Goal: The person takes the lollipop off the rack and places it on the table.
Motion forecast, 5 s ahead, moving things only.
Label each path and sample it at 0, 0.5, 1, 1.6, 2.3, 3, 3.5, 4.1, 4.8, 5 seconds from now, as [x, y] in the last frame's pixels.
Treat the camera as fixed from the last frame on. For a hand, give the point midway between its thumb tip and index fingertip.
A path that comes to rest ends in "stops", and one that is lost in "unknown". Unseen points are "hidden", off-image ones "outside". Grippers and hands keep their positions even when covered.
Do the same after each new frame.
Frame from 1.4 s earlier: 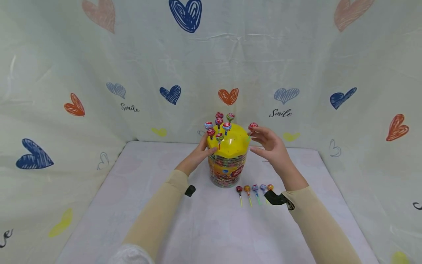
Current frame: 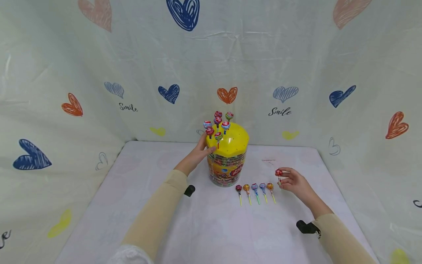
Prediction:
red lollipop with green stick: [279, 175] [280, 187] [279, 188] stops
green lollipop with red stick: [218, 137] [218, 137] [218, 137] [218, 137] [218, 137] [218, 137] [218, 137] [219, 138] [239, 147] [240, 157]
right hand: [279, 178] [280, 190] [278, 193] [276, 192] [259, 161] [230, 144] [217, 143] [217, 142] [235, 150] [239, 161]

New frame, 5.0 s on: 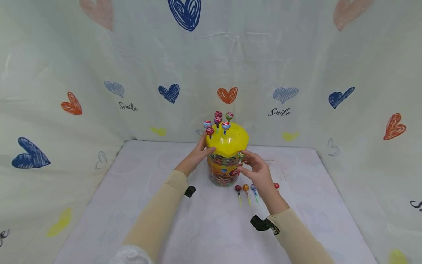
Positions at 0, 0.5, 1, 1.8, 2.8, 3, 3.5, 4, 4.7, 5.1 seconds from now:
green lollipop with red stick: [240, 157] [237, 182] [239, 200] [241, 208] stops
right hand: [239, 161] [236, 186] [238, 203] [238, 212] [238, 213] [242, 206] [243, 165] [231, 138] [224, 133] [230, 133]

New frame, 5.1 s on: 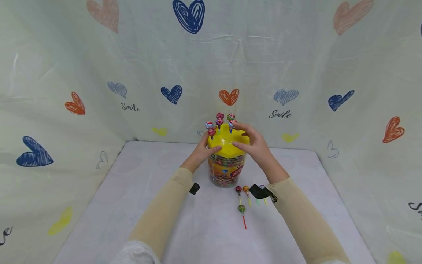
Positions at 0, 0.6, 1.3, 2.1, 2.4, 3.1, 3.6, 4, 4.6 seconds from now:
blue lollipop with yellow stick: [232, 126] [251, 153] [255, 188] [253, 205] [254, 209] stops
right hand: [232, 134] [251, 159] [255, 190] [252, 209] [252, 214] stops

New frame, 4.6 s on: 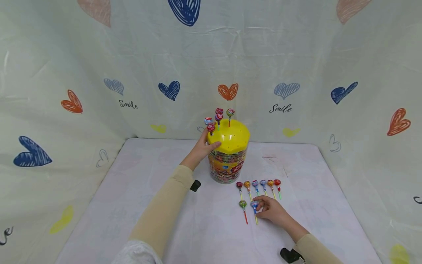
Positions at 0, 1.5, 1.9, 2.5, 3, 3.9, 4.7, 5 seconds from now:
green lollipop with red stick: [230, 114] [230, 114] [230, 114] [230, 114] [229, 115] [248, 122] [264, 157] [267, 170]
right hand: [253, 210] [256, 171] [247, 145] [232, 125] [224, 123] [245, 132] [262, 163] [266, 175]

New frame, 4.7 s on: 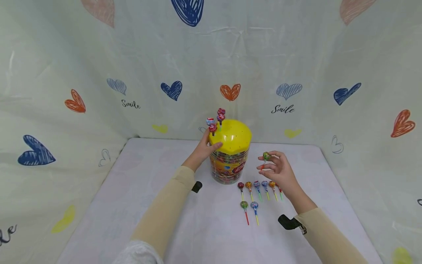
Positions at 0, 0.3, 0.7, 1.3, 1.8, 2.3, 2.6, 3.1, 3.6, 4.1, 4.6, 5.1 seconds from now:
green lollipop with red stick: [266, 158] [269, 171] [269, 185] [264, 202] [264, 205] stops
right hand: [263, 163] [268, 176] [270, 189] [264, 208] [261, 210] [260, 211] [261, 212] [264, 194] [254, 162] [237, 136] [222, 125] [218, 125]

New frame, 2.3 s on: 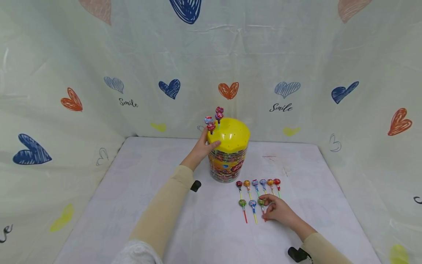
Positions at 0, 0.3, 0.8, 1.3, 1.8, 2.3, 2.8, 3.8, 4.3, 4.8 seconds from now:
purple lollipop: [219, 117] [219, 117] [219, 117] [219, 117] [219, 117] [219, 117] [218, 118] [246, 122] [263, 146] [273, 169]
right hand: [259, 209] [259, 210] [262, 192] [252, 160] [235, 135] [220, 124] [216, 124] [243, 127] [260, 150] [272, 174]

